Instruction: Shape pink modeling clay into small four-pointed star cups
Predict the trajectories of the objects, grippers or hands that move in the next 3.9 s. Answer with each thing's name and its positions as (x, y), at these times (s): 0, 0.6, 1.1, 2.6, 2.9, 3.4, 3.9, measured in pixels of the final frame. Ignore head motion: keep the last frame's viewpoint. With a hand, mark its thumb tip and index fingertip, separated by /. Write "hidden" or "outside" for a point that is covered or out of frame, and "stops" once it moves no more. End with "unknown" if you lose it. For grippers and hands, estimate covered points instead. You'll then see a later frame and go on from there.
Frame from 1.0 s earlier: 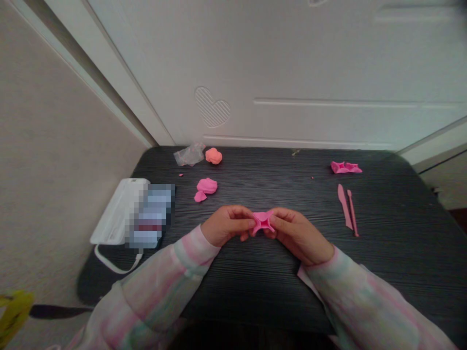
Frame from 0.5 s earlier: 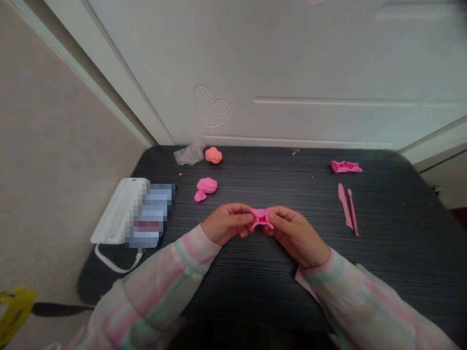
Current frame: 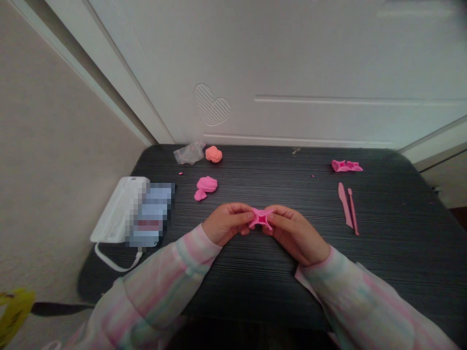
pink clay star cup: (260, 219) (257, 216) (260, 215) (261, 234) (259, 232) (266, 214) (263, 215)
left hand: (257, 216)/(256, 217) (256, 213)/(253, 213) (256, 215)/(254, 216) (256, 227)/(259, 225) (257, 223)/(259, 220) (255, 223)/(258, 214) (254, 217)/(256, 214)
right hand: (266, 215)/(263, 216) (262, 218)/(260, 223) (264, 216)/(263, 222) (268, 230)/(264, 228) (268, 229)/(265, 229) (276, 215)/(273, 214) (271, 218)/(268, 214)

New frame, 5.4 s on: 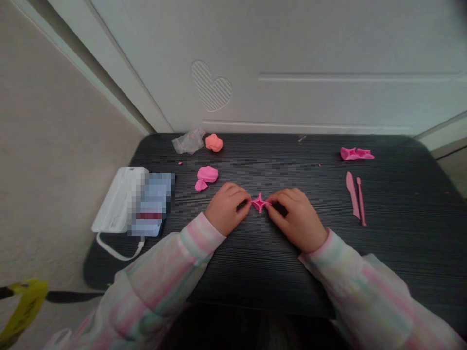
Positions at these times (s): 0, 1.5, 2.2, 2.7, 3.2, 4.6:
pink clay star cup: (259, 203) (259, 205) (260, 206) (259, 206) (259, 205) (270, 193)
left hand: (253, 204)/(252, 203) (254, 210)/(247, 208) (252, 205)/(252, 204) (254, 207)/(253, 204) (253, 208)/(253, 203) (247, 199)/(248, 193)
right hand: (268, 206)/(266, 206) (267, 210)/(269, 210) (268, 209)/(270, 212) (266, 210)/(266, 209) (265, 211)/(265, 208) (280, 197)/(277, 197)

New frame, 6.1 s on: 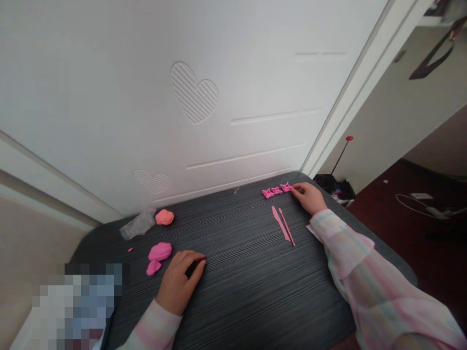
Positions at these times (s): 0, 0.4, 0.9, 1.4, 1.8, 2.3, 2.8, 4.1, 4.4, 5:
small pink clay piece: (153, 267) (153, 267) (151, 270) (140, 266) (182, 269) (208, 269) (217, 257) (222, 251) (222, 251) (217, 256)
large pink clay lump: (161, 252) (161, 252) (161, 252) (161, 252) (161, 252) (161, 252) (161, 252) (160, 252) (165, 254) (200, 257)
left hand: (204, 264)/(205, 260) (203, 265)/(206, 263) (162, 263)/(149, 266) (148, 262)/(150, 257) (185, 259)/(189, 255) (207, 270)/(205, 244) (67, 322)/(92, 284) (164, 255)/(164, 247) (166, 256)/(170, 253) (198, 247)/(206, 259)
right hand: (291, 190)/(291, 190) (300, 188)/(301, 185) (273, 196)/(271, 194) (235, 231)/(233, 231) (219, 256)/(213, 243) (213, 274)/(204, 266) (221, 260)/(214, 257) (220, 255)/(219, 250) (219, 254)/(218, 248) (217, 257)/(214, 248)

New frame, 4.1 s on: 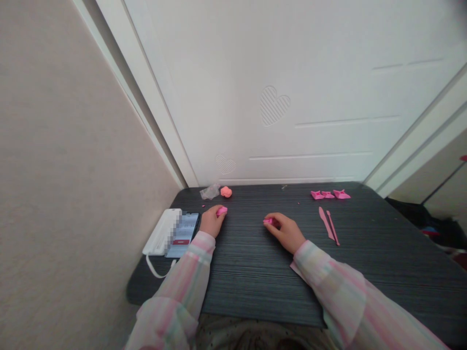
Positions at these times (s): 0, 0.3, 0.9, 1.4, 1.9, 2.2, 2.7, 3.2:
large pink clay lump: (222, 211) (226, 212) (251, 219) (229, 207) (228, 210) stops
left hand: (225, 212)/(225, 208) (228, 211)/(229, 212) (253, 209)/(255, 222) (233, 207)/(232, 203) (231, 213)/(231, 205) (231, 212)/(230, 207) (231, 211)/(229, 201) (231, 210)/(232, 202)
right hand: (265, 224)/(264, 221) (266, 223)/(264, 220) (266, 220)/(263, 215) (268, 221)/(265, 219) (264, 226)/(267, 226) (265, 227)/(275, 229) (266, 221)/(261, 220) (263, 230)/(268, 229)

